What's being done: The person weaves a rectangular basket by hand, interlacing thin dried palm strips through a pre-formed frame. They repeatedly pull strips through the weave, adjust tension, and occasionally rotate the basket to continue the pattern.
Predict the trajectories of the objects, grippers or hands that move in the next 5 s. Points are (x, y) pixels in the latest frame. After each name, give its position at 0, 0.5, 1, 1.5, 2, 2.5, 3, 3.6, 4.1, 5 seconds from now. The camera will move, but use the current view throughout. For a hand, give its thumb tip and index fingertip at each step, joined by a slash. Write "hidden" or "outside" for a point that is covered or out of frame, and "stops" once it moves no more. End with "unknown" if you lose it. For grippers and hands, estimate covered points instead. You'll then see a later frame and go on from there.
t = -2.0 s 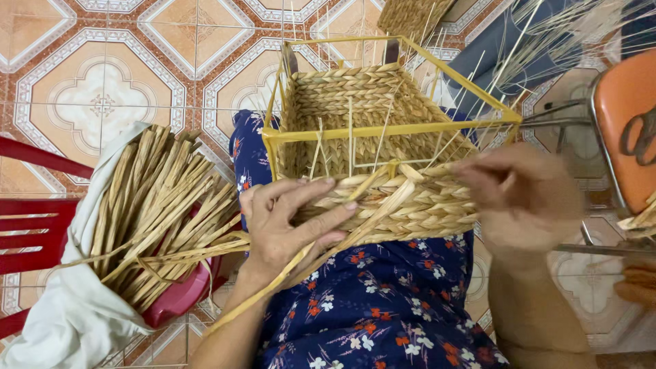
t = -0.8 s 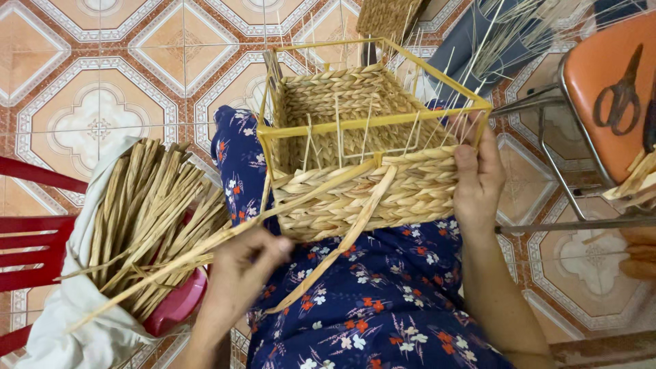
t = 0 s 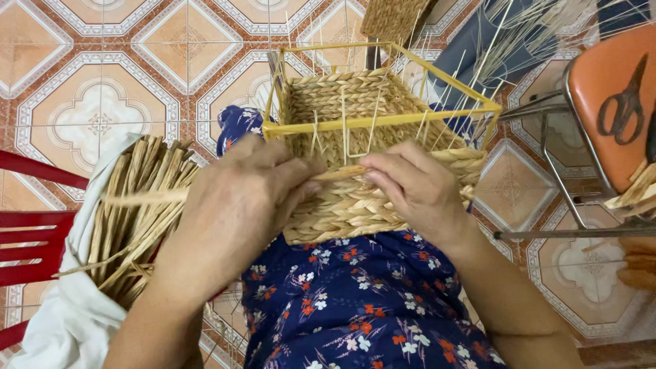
wide dried palm strip: (231, 188) (208, 142) (241, 169) (230, 203) (267, 198) (299, 194) (329, 190) (212, 143) (241, 193) (196, 192)
thin golden dried palm strip: hidden hidden (347, 195) (331, 195) (315, 196) (277, 232) (271, 201) (263, 166) (281, 191) (312, 234)
left hand: (318, 182)/(313, 163) (372, 163)/(370, 150) (307, 190)/(309, 176) (314, 201)/(318, 182) (349, 172)/(342, 170) (335, 204)/(336, 180) (285, 206)/(266, 162) (304, 221)/(280, 194) (324, 181)/(319, 175) (279, 192)/(261, 166)
right hand: (364, 174)/(363, 156) (389, 164)/(393, 147) (377, 163)/(374, 154) (378, 182)/(376, 161) (367, 165)/(366, 155) (354, 168)/(346, 159) (355, 163)/(358, 155) (341, 165)/(342, 153) (352, 167)/(349, 158) (337, 158)/(341, 153)

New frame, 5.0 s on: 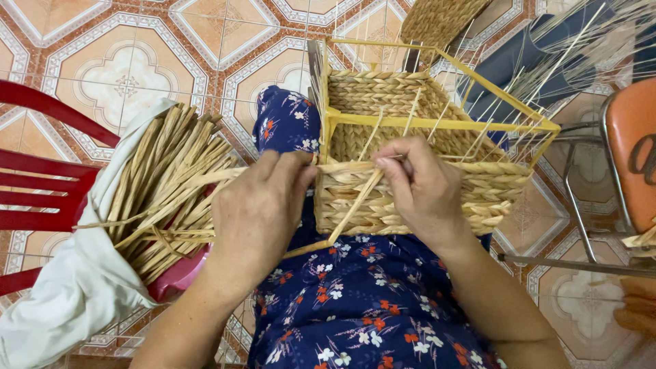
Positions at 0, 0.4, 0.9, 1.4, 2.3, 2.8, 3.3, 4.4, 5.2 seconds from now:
rectangular woven basket with yellow frame: (420, 146) (422, 144) (415, 148) (412, 143) (407, 136) (419, 135) (415, 135) (425, 142) (424, 143)
wide dried palm strip: (241, 172) (246, 242) (291, 92) (317, 192) (305, 196) (310, 192) (306, 193) (343, 185) (358, 179)
thin golden dried palm strip: (338, 231) (307, 211) (266, 185) (222, 157) (294, 175) (293, 152) (285, 156) (329, 169) (311, 177)
left hand: (324, 184)/(310, 156) (314, 185)/(324, 183) (364, 155)/(371, 154) (312, 169)/(299, 167) (290, 196)/(286, 197) outside (12, 95)/outside (345, 168)/(343, 160) (351, 182)/(357, 153)
right hand: (381, 159)/(387, 154) (370, 188)/(370, 164) (381, 164)/(383, 156) (359, 159)/(357, 148) (408, 162)/(402, 152) (438, 150)/(432, 145) (419, 160)/(412, 149) (377, 173)/(381, 166) (371, 153)/(375, 148)

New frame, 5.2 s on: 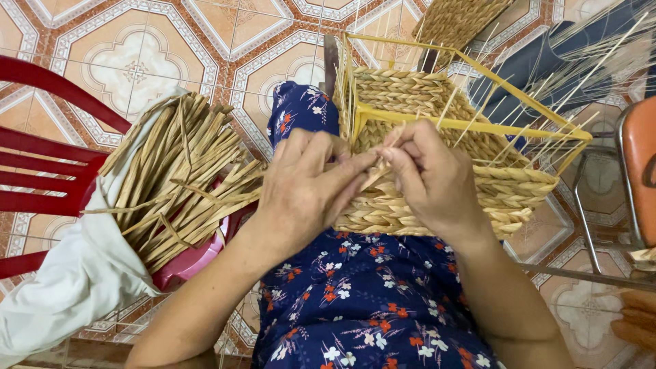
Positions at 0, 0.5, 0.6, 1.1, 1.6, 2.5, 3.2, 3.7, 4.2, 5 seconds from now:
rectangular woven basket with yellow frame: (443, 144) (438, 144) (437, 145) (441, 147) (440, 147) (447, 146) (445, 151) (479, 156) (443, 142) (384, 96)
wide dried palm strip: (373, 176) (321, 187) (311, 189) (323, 200) (332, 199) (331, 197) (350, 178) (360, 167) (489, 231) (450, 150)
thin golden dried palm strip: (325, 172) (313, 176) (311, 177) (295, 231) (299, 226) (305, 216) hidden hidden (462, 190) hidden
long pale dried palm strip: hidden (337, 163) (334, 151) (322, 59) (396, 107) (285, 145) (348, 158) (356, 160) (411, 247) (374, 152)
left hand: (366, 179)/(375, 150) (325, 172)/(330, 153) (312, 155)/(304, 138) (349, 145)/(359, 133) (342, 138)/(351, 136) (250, 149)/(256, 135) (345, 156)/(344, 146) (356, 138)/(365, 138) (281, 100)/(289, 95) (284, 87)/(264, 54)
right hand: (387, 151)/(391, 146) (360, 177)/(363, 151) (358, 166)/(360, 148) (381, 156)/(376, 140) (374, 175)/(365, 155) (395, 177)/(394, 158) (374, 162)/(370, 150) (427, 153)/(430, 153) (626, 162)/outside (486, 120)/(494, 102)

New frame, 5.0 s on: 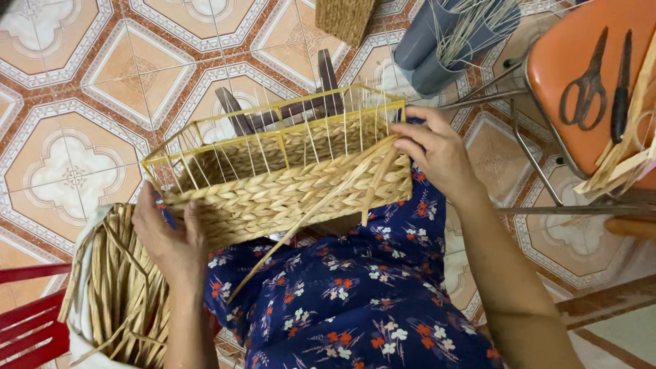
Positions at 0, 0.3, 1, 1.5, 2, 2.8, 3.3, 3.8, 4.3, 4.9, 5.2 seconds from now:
wide dried palm strip: (374, 187) (373, 187) (383, 172) (381, 192) (382, 195) (386, 147) (388, 113) hidden hidden hidden hidden
thin golden dried palm strip: hidden hidden (334, 130) (364, 99) hidden hidden hidden hidden hidden hidden hidden
long pale dried palm strip: (304, 218) (346, 176) (282, 209) (280, 196) (287, 205) (200, 268) (215, 282) (335, 198) (307, 178) (273, 154) (219, 243)
left hand: (190, 202)/(153, 187) (327, 206)/(310, 170) (387, 204)/(378, 186) (383, 143)/(380, 139) (373, 171)/(369, 145) (352, 151)/(356, 150) (375, 140)/(376, 134) (328, 165)/(326, 155) (341, 170)/(342, 155) (353, 156)/(355, 150) (372, 177)/(363, 174)
right hand: (396, 146)/(395, 126) (390, 145)/(391, 133) (390, 143)/(392, 130) (395, 142)/(396, 132) (390, 146)/(383, 139) (376, 151)/(372, 136) (383, 137)/(383, 130) (375, 139)/(375, 135) (363, 163)/(360, 145) (371, 145)/(372, 139) (367, 144)/(363, 137)

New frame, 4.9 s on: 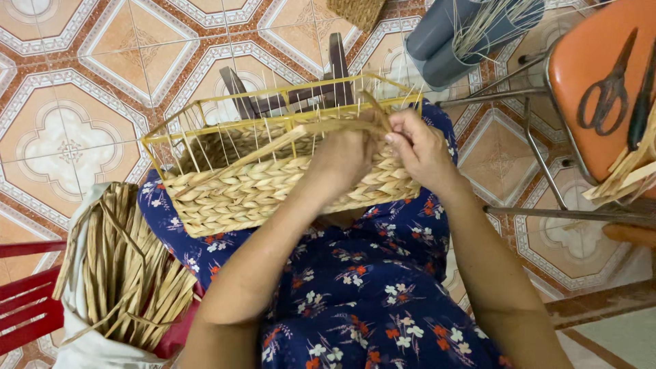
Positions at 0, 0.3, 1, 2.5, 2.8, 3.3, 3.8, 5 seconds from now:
rectangular woven basket with yellow frame: (289, 156) (290, 154) (292, 154) (293, 154) (294, 159) (305, 162) (302, 162) (310, 149)
long pale dried palm strip: (287, 136) (230, 226) (265, 223) (331, 207) (335, 206) (344, 203) (341, 201) (311, 223)
left hand: (372, 143)/(373, 137) (396, 167)/(386, 164) (356, 172)/(356, 157) (335, 150)/(322, 153) (327, 154)/(321, 155) (336, 160)/(328, 160) (332, 161)/(323, 158) (94, 233)/(83, 237)
right hand: (390, 134)/(392, 127) (386, 131)/(382, 124) (380, 132)/(382, 123) (371, 136)/(371, 117) (506, 156)/(516, 133) (455, 132)/(454, 122) (433, 119)/(427, 119) (426, 127)/(416, 141)

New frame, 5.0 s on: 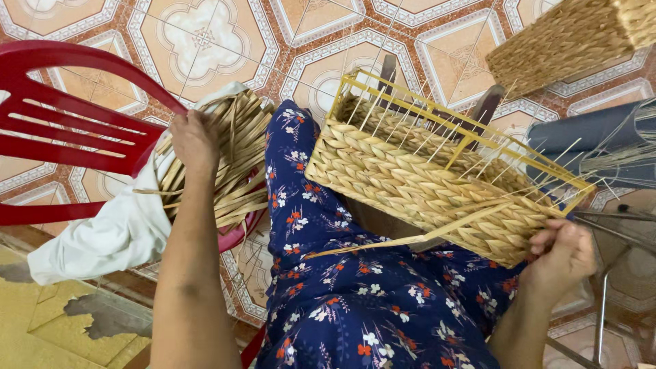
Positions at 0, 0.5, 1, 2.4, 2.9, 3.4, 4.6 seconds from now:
long pale dried palm strip: (420, 238) (420, 238) (420, 238) (428, 241) (438, 236) (430, 245) (417, 151)
long yellowish dried palm strip: hidden hidden hidden (382, 172) (391, 182) (390, 171) (378, 184)
left hand: (214, 120)/(205, 118) (208, 112)/(201, 105) unknown
right hand: (574, 225)/(550, 230) (569, 225)/(549, 225) (545, 218)/(543, 209) (517, 216)/(524, 205) (520, 215)/(526, 214) (518, 215)/(523, 213) (502, 191)/(511, 187)

